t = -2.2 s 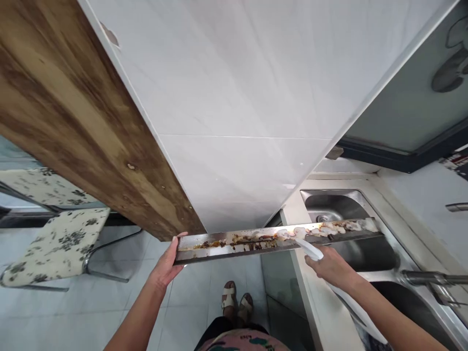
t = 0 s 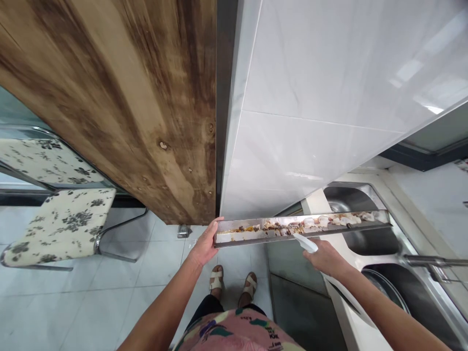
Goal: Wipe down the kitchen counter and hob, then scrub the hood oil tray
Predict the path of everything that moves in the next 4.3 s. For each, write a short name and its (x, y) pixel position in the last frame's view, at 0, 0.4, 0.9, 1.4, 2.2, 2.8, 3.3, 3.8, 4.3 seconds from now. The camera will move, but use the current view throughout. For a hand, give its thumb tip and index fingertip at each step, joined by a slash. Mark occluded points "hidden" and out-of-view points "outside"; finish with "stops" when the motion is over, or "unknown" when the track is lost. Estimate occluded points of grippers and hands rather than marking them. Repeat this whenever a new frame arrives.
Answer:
long greasy metal oil tray: (300, 227) (305, 227) (301, 227) (301, 225) (299, 222) (299, 222) (299, 221) (300, 221) (316, 224)
white spray bottle: (335, 283) (308, 285) (258, 271) (264, 269) (328, 295) (340, 292) (342, 292) (329, 281) (316, 269)
left hand: (217, 221)/(223, 219) (219, 222)/(226, 219) (220, 221)/(226, 218) (221, 219)/(226, 216) (220, 216)/(224, 213) stops
right hand: (306, 251)/(304, 250) (279, 257)/(276, 255) (243, 262)/(243, 259) (250, 260)/(249, 257) (304, 255)/(303, 256) (317, 248)/(314, 248) (323, 248)/(321, 250) unknown

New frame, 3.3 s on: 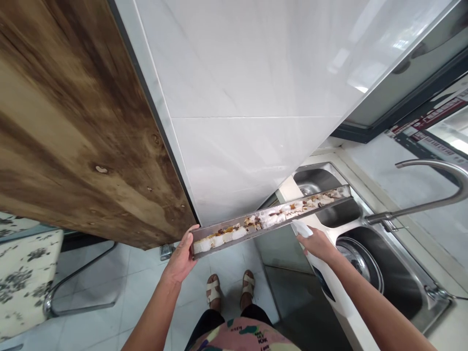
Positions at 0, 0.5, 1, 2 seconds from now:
long greasy metal oil tray: (274, 217) (275, 216) (289, 216) (278, 223)
white spray bottle: (323, 273) (311, 267) (297, 261) (262, 265)
left hand: (193, 233)/(198, 227) (193, 231)/(198, 226) (193, 234)/(200, 231) (192, 241)/(202, 242)

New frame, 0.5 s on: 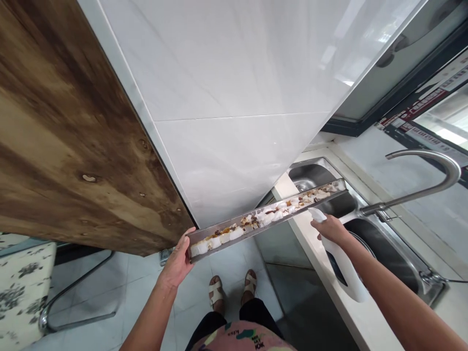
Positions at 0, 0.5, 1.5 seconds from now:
long greasy metal oil tray: (271, 214) (285, 213) (274, 221)
white spray bottle: (308, 263) (294, 258) (260, 264)
left hand: (189, 236)/(194, 229) (189, 239)/(196, 234) (188, 246)/(199, 245)

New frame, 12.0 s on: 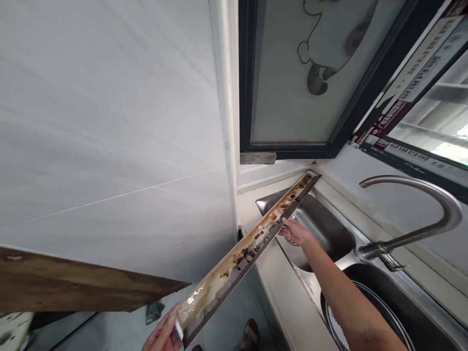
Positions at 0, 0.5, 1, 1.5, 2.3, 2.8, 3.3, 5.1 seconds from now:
long greasy metal oil tray: (263, 236) (262, 233) (257, 230) (240, 241) (239, 244) (239, 242) (239, 242) (236, 252)
left hand: (174, 315)/(179, 303) (182, 299)/(184, 291) (179, 289)/(182, 285) (179, 300)/(181, 284) (178, 300)/(181, 283) (176, 299)/(180, 284) (176, 300)/(180, 285) (180, 306)/(184, 287)
right hand: (279, 219)/(280, 222) (275, 221)/(281, 225) (301, 248)/(301, 246) outside outside outside outside outside

